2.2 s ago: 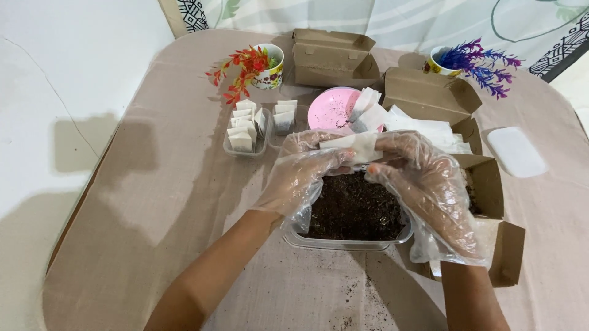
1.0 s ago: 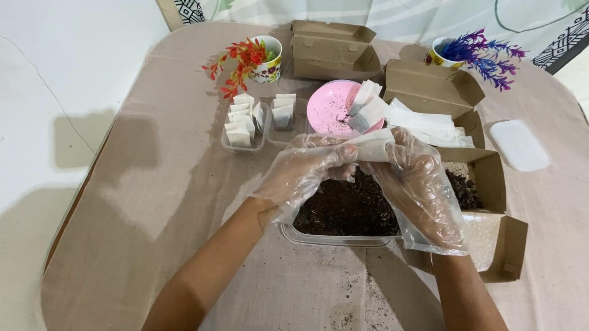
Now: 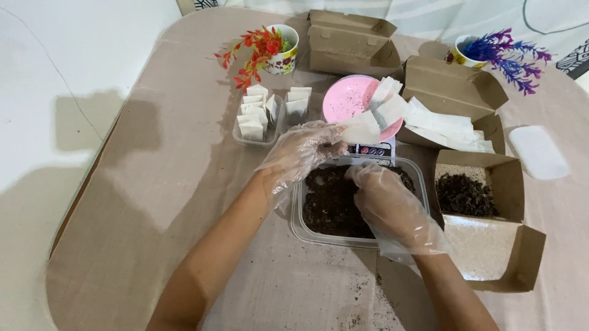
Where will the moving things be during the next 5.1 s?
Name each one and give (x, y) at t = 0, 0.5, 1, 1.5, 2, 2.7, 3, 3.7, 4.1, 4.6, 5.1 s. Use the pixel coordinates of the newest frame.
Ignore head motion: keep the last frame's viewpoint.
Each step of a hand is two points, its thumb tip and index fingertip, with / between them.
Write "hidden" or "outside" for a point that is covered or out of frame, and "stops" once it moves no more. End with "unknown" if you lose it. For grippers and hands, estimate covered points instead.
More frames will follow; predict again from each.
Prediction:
white paper tea bag: (361, 129) (361, 131) (362, 130) (362, 131) (368, 139) (379, 162) (381, 163) (358, 136) (355, 136) (359, 139) (375, 157)
left hand: (347, 125)/(343, 129) (352, 131)/(343, 134) (350, 126)/(340, 132) (350, 132)/(341, 138) (356, 134)/(351, 133) (365, 155)/(370, 154) (365, 155)/(366, 154) (344, 141)/(349, 137) (344, 136)/(343, 140) (344, 138)/(343, 139) (351, 151)/(355, 154)
right hand: (356, 199)/(350, 188) (330, 212)/(331, 191) (337, 197)/(335, 195) (342, 198)/(339, 191) (379, 191)/(364, 183) (411, 168)/(397, 160) (426, 171)/(402, 159) (384, 198)/(363, 190) (337, 215)/(333, 196) (352, 196)/(347, 199) (398, 167)/(394, 157)

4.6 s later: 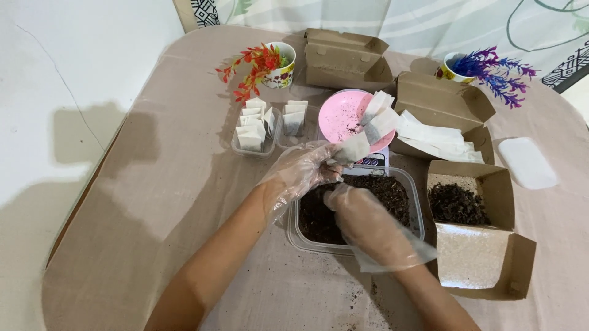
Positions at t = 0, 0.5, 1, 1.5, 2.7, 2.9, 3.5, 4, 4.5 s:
white paper tea bag: (352, 149) (367, 166) (369, 170) (376, 164) (365, 166) (368, 170) (366, 190) (366, 190) (359, 167)
left hand: (337, 147)/(336, 149) (344, 160)/(348, 163) (354, 162)/(355, 167) (361, 157)/(368, 163) (357, 182)/(362, 178) (352, 183)/(361, 184) (356, 169)/(354, 171) (364, 170)/(369, 169) (346, 167)/(351, 165)
right hand: (345, 204)/(341, 207) (388, 174)/(384, 165) (396, 174)/(386, 168) (368, 171)/(375, 156) (371, 163)/(376, 155) (370, 167)/(376, 161) (376, 180)/(369, 180) (379, 173)/(372, 175) (374, 191)/(364, 193)

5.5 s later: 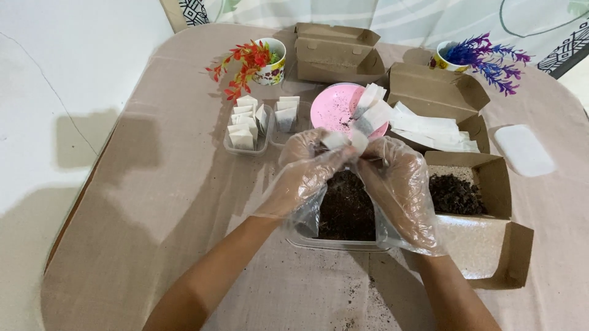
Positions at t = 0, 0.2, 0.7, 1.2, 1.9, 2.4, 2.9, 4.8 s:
white paper tea bag: (344, 142) (361, 140) (369, 139) (353, 141) (370, 134) (368, 142) (357, 148) (352, 162)
left hand: (333, 144)/(340, 136) (345, 151)/(340, 137) (344, 145)/(348, 131) (328, 137)/(347, 131) (348, 152)/(361, 123) (357, 166)/(360, 149) (341, 144)/(368, 141) (339, 159)/(347, 138)
right hand: (348, 158)/(353, 142) (359, 155)/(367, 139) (367, 143)/(370, 137) (352, 145)/(356, 142) (357, 151)/(358, 138) (367, 149)/(371, 139) (364, 149)/(369, 141) (361, 150)/(363, 145)

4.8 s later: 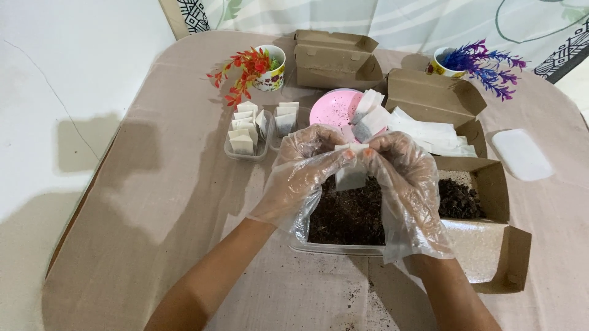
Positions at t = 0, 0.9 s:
white paper tea bag: (351, 168) (333, 105)
left hand: (338, 165)/(345, 145) (331, 179)/(310, 196)
right hand: (359, 156)/(362, 151) (345, 94)/(337, 92)

